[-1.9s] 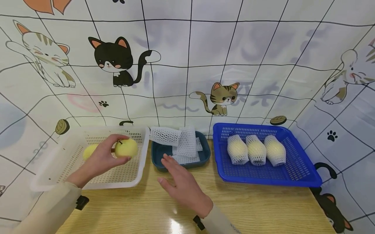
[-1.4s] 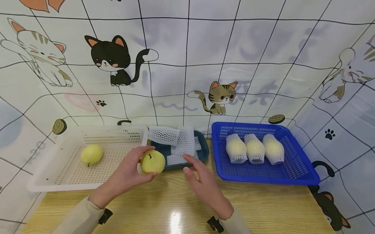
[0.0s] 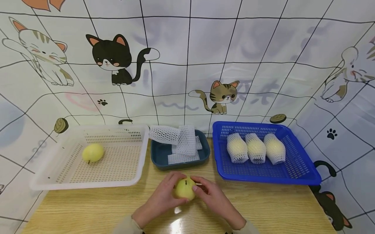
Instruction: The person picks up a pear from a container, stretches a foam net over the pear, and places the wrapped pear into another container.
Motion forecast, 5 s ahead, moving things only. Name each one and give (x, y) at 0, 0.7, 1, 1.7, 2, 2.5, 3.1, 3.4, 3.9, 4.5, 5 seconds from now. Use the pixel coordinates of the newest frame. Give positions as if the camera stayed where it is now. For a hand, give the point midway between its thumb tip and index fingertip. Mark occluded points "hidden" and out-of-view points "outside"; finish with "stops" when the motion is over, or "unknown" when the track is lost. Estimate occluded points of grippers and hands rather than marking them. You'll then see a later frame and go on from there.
white foam net sleeve: (165, 135) (165, 135) (165, 135) (165, 135) (165, 135) (165, 135) (164, 134) (164, 137) (165, 140) (175, 147) (181, 160)
left hand: (189, 190) (190, 193) (190, 191) (175, 176) (175, 177) (172, 176) (172, 176) unknown
right hand: (194, 182) (193, 185) (194, 184) (189, 155) (184, 145) (179, 135) (174, 131) (176, 135) (179, 138) (193, 152) (200, 164)

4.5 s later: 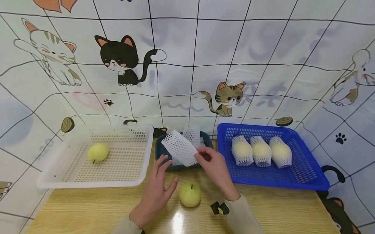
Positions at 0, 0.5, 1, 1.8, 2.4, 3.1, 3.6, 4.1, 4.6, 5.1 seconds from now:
white foam net sleeve: (180, 148) (186, 161) (192, 170) (202, 196) (191, 195) (192, 180) (191, 187) (191, 189) stops
left hand: (177, 169) (174, 159) (182, 168) (189, 176) (186, 170) (183, 167) (183, 174) (184, 177) stops
right hand: (198, 153) (204, 166) (209, 175) (204, 164) (198, 175) (205, 169) (201, 177) (201, 179) stops

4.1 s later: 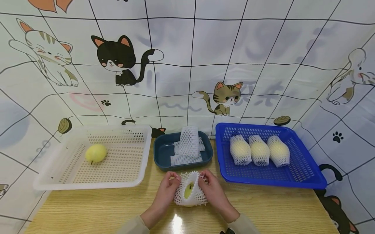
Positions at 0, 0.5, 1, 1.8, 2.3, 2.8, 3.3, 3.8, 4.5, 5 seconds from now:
left hand: (182, 177) (181, 178) (181, 179) (180, 182) (179, 188) (180, 189) (179, 188) (180, 189) (178, 190) (191, 194)
right hand: (200, 179) (200, 180) (201, 180) (201, 180) (204, 183) (204, 186) (204, 187) (205, 188) (206, 188) (195, 195)

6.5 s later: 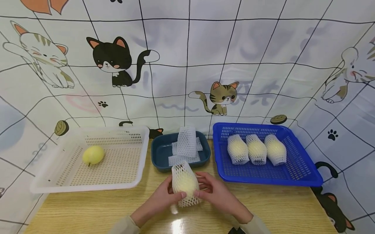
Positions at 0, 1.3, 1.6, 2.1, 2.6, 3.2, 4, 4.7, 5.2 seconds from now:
yellow pear: (186, 185) (184, 179) (184, 178) (187, 178) (193, 176) (208, 174) (258, 160) (279, 157) (276, 165)
white foam net sleeve: (186, 184) (184, 179) (184, 178) (187, 178) (193, 176) (208, 174) (258, 160) (279, 158) (275, 165)
left hand: (186, 181) (183, 176) (184, 176) (183, 176) (180, 173) (185, 169) (228, 192) (231, 195) unknown
right hand: (197, 182) (196, 194) (201, 181) (198, 174) (197, 172) (212, 169) (263, 157) (286, 156) (280, 166)

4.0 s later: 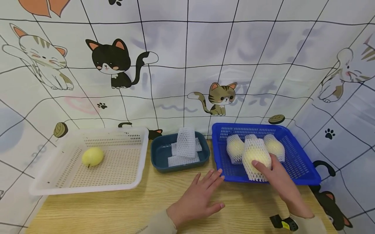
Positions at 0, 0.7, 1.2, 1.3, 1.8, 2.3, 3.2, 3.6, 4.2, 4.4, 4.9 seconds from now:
yellow pear: (257, 160) (278, 156) (275, 164) (274, 165) (272, 166) (272, 167) stops
white foam net sleeve: (257, 160) (278, 157) (274, 164) (273, 165) (271, 166) (271, 167) (275, 169) stops
right hand: (262, 156) (284, 155) (279, 165) (278, 166) (275, 169) (276, 163) (257, 159) (236, 163) (206, 173) (193, 178) (159, 192)

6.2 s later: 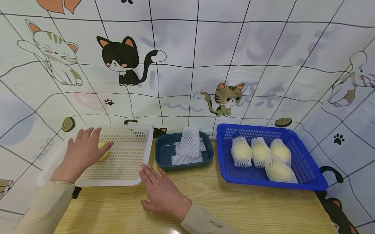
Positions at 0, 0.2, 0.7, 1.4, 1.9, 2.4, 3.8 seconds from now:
yellow pear: (101, 151) (101, 151) (101, 151) (103, 151) (105, 154) (106, 155) (151, 157)
left hand: (108, 137) (107, 138) (108, 145) (110, 152) (110, 160) (112, 156) (155, 160)
right hand: (143, 186) (143, 186) (143, 186) (143, 187) (143, 187) (143, 187) (193, 170)

